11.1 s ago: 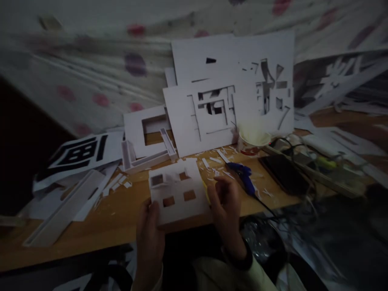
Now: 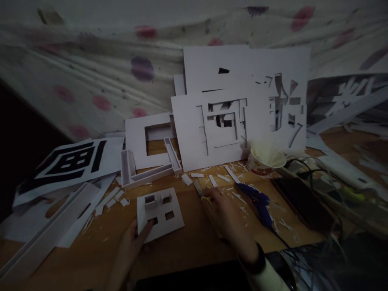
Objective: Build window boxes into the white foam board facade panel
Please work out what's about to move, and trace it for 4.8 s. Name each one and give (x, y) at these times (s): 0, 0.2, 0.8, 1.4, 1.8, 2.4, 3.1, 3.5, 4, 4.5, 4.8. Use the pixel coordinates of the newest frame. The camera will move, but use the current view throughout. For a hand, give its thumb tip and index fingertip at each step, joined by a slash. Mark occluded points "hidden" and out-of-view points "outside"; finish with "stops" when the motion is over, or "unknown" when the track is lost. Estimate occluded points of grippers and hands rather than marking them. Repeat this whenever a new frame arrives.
small white foam rectangle: (187, 179) (186, 179) (194, 186) (164, 213) (162, 207) (162, 203) (162, 202) (163, 203) (163, 201) stops
left hand: (153, 219)/(152, 220) (151, 222)/(148, 220) (143, 234)/(140, 221) (158, 213)/(161, 209) (159, 206)/(159, 206) (161, 204)/(160, 205) (162, 204)/(161, 204) (162, 203)/(162, 203) (160, 203)/(161, 203) stops
right hand: (206, 201)/(202, 199) (191, 184)/(192, 182) (197, 188)/(196, 185) (166, 213)/(166, 214) (175, 228)/(169, 227) (175, 229)/(170, 229) (175, 228)/(169, 229) (175, 227)/(170, 226) (173, 215)/(164, 197) stops

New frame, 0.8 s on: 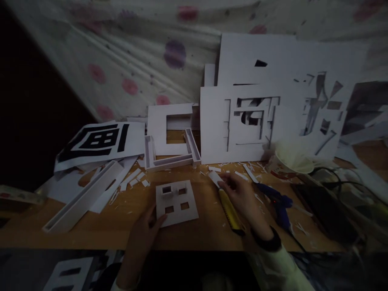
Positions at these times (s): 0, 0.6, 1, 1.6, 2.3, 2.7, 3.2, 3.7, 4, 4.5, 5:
small white foam rectangle: (215, 178) (187, 198) (183, 192) (182, 189) stops
left hand: (163, 213)/(158, 202) (184, 197)/(185, 194) (181, 191)/(180, 192) (182, 190)/(180, 190) (183, 190)/(181, 190) (183, 189)/(181, 189) (181, 188)/(181, 189) stops
right hand: (219, 181)/(217, 177) (188, 198)/(187, 199) (192, 214)/(187, 212) (192, 214)/(187, 213) (193, 213)/(187, 213) (193, 212)/(188, 211) (192, 201)/(185, 184) stops

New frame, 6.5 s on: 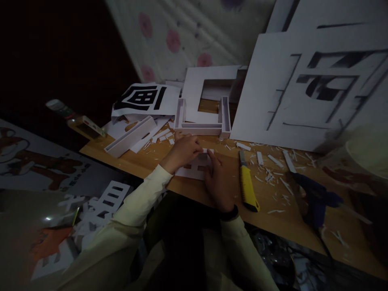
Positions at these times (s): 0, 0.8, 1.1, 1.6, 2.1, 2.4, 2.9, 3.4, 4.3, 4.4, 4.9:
left hand: (202, 150)/(202, 154) (201, 150)/(201, 155) (201, 150)/(201, 155) (202, 150)/(201, 155) (199, 150)/(200, 154) (199, 149)/(200, 152) (199, 151)/(198, 149) (204, 156)/(208, 145) stops
right hand: (208, 169)/(207, 149) (207, 169)/(206, 149) (207, 169)/(206, 149) (207, 169)/(207, 150) (207, 169)/(206, 150) (207, 169)/(208, 152) (215, 164)/(216, 158) (213, 157)/(214, 155) (213, 166)/(208, 154) stops

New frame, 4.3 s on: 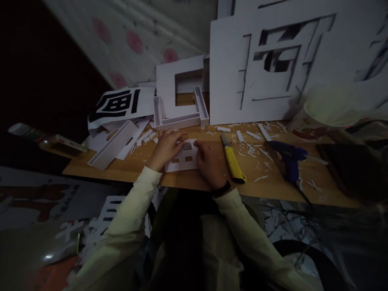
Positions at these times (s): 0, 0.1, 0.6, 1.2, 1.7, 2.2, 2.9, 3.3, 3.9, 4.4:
small white foam rectangle: (191, 143) (191, 144) (191, 143) (196, 160) (195, 169) (195, 169) (195, 169) (195, 169) (195, 169) (203, 162)
left hand: (185, 143)/(188, 134) (185, 143)/(188, 135) (184, 143)/(188, 135) (191, 165)/(192, 161) (190, 142)/(193, 138) (191, 141)/(194, 141) (190, 141)/(194, 141) (190, 141)/(194, 141) (190, 141)/(194, 142) (168, 144)/(165, 145)
right hand: (199, 154)/(192, 143) (199, 154)/(192, 143) (198, 154)/(190, 145) (199, 161)/(198, 164) (197, 166)/(195, 169) (197, 166)/(194, 168) (198, 166)/(195, 169) (197, 166)/(194, 167) (198, 166)/(194, 168) (206, 160)/(203, 161)

